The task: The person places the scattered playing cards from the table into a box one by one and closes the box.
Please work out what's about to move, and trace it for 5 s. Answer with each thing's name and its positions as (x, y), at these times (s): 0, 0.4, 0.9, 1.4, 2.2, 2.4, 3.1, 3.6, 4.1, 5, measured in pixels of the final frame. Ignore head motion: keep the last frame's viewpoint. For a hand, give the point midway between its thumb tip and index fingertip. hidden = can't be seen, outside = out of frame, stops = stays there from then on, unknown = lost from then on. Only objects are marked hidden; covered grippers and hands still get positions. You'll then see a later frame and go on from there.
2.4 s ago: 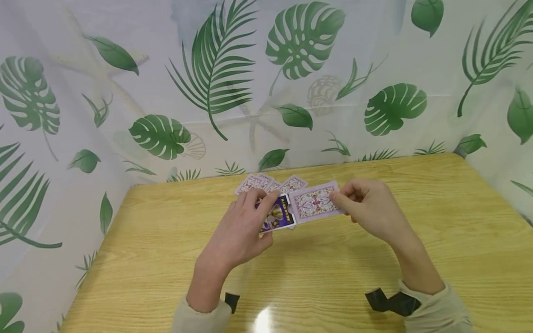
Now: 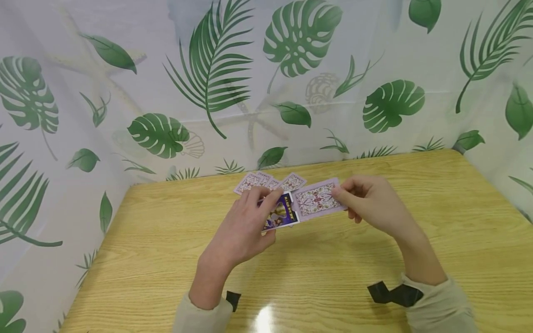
purple playing card box: (277, 212) (277, 212) (278, 212) (280, 212) (284, 212) (285, 213) (289, 214) (291, 213) (288, 213) (249, 203)
pink patterned playing card: (318, 199) (311, 202) (306, 205) (308, 207) (307, 207) (308, 207) (311, 209) (310, 210) hidden hidden
left hand: (285, 206) (285, 206) (286, 206) (287, 207) (291, 207) (292, 208) (294, 209) (296, 210) (293, 208) (254, 200)
right hand: (337, 196) (330, 200) (323, 202) (321, 203) (314, 194) (313, 195) (313, 199) (311, 199) (313, 193) (292, 215)

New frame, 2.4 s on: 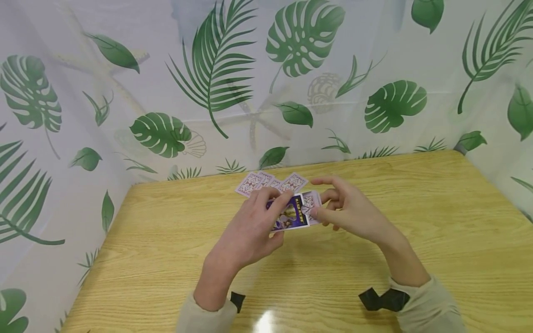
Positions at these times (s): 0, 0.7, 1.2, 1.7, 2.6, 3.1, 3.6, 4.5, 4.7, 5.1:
purple playing card box: (287, 213) (291, 214) (293, 213) (290, 213) (251, 202) (252, 202) (258, 206) (273, 212) stops
pink patterned playing card: hidden hidden hidden hidden (292, 208) (324, 220) (335, 234) (317, 196) stops
pink patterned playing card: hidden hidden hidden hidden (281, 219) (303, 223) stops
left hand: (294, 208) (297, 209) (298, 209) (295, 207) (256, 199) (256, 199) (262, 202) (278, 207) stops
right hand: (315, 195) (315, 199) (313, 199) (315, 193) (294, 215) (327, 222) (338, 225) (337, 192) stops

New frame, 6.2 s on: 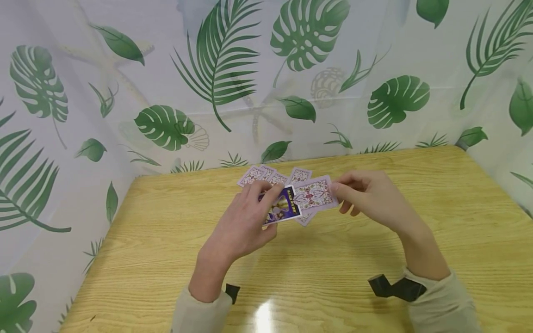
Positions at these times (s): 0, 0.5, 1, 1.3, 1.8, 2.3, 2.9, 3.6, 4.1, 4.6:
purple playing card box: (280, 205) (283, 206) (283, 207) (285, 210) (290, 215) (290, 213) (287, 210) (273, 207) stops
pink patterned playing card: (313, 195) (316, 197) (314, 201) (312, 205) (312, 211) hidden hidden hidden hidden hidden
pink patterned playing card: (306, 216) (306, 216) hidden hidden hidden hidden hidden (302, 217) (306, 216) (314, 228)
left hand: (286, 201) (288, 202) (290, 203) (291, 205) (295, 211) (295, 210) (291, 205) (279, 202) stops
right hand: (333, 188) (339, 193) (336, 196) (330, 201) (323, 204) (311, 195) (308, 192) (310, 212) (312, 225) (324, 229)

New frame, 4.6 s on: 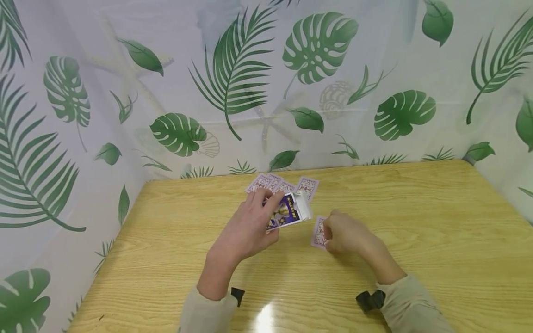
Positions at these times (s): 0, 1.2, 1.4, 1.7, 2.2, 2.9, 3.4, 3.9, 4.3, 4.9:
purple playing card box: (281, 212) (284, 214) (283, 214) (283, 214) (285, 216) (285, 215) (287, 215) (289, 214) (290, 214) (295, 215)
pink patterned playing card: (325, 234) (334, 233) (337, 219) (340, 188) (326, 205) (320, 208) (317, 208) (314, 209) (312, 210) hidden
left hand: (287, 208) (289, 210) (289, 210) (290, 209) (294, 212) (294, 211) (295, 211) (297, 212) stops
right hand: (333, 238) (339, 216) (345, 204) (357, 187) (347, 203) (339, 206) (336, 207) (324, 207) stops

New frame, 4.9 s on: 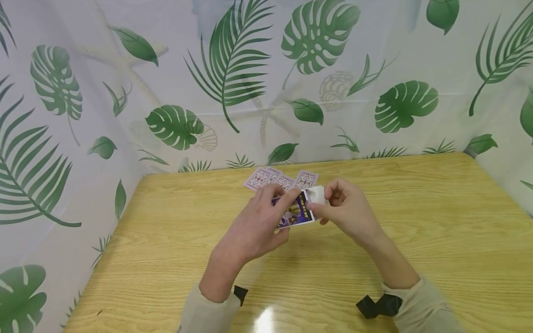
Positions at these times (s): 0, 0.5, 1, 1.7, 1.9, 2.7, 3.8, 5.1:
purple playing card box: (294, 209) (292, 209) (280, 204) (264, 199) (264, 198) (261, 201) (278, 206) (282, 207)
pink patterned playing card: (306, 181) (306, 181) (306, 181) (306, 183) (311, 193) (329, 228) (320, 196) (317, 199)
left hand: (299, 206) (297, 206) (285, 201) (270, 196) (270, 197) (266, 199) (284, 203) (290, 203)
right hand: (322, 201) (320, 199) (322, 187) (309, 187) (314, 199) (332, 221) (339, 187) (333, 190)

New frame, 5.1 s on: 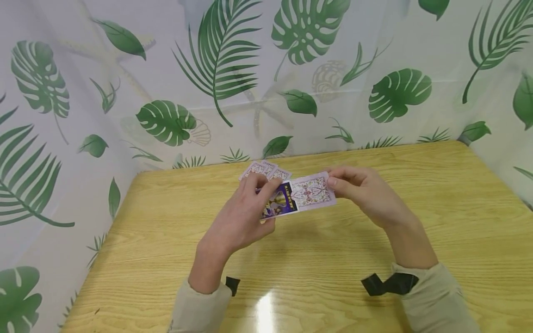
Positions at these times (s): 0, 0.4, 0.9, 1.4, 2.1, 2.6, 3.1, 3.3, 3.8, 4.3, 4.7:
purple playing card box: (277, 201) (278, 201) (283, 204) (289, 208) (294, 210) (297, 211) (297, 210) (297, 211) (289, 198) (276, 183) (308, 177)
pink patterned playing card: (311, 191) (313, 193) (319, 197) (321, 203) (320, 206) (319, 208) (318, 206) hidden hidden hidden hidden
left hand: (284, 197) (285, 197) (290, 200) (296, 204) (298, 207) (300, 207) (300, 207) (301, 207) (292, 196) (285, 181) (299, 189)
right hand: (327, 182) (328, 183) (327, 185) (324, 190) (321, 196) (318, 199) (319, 198) (318, 200) (318, 179) (298, 184) (312, 178)

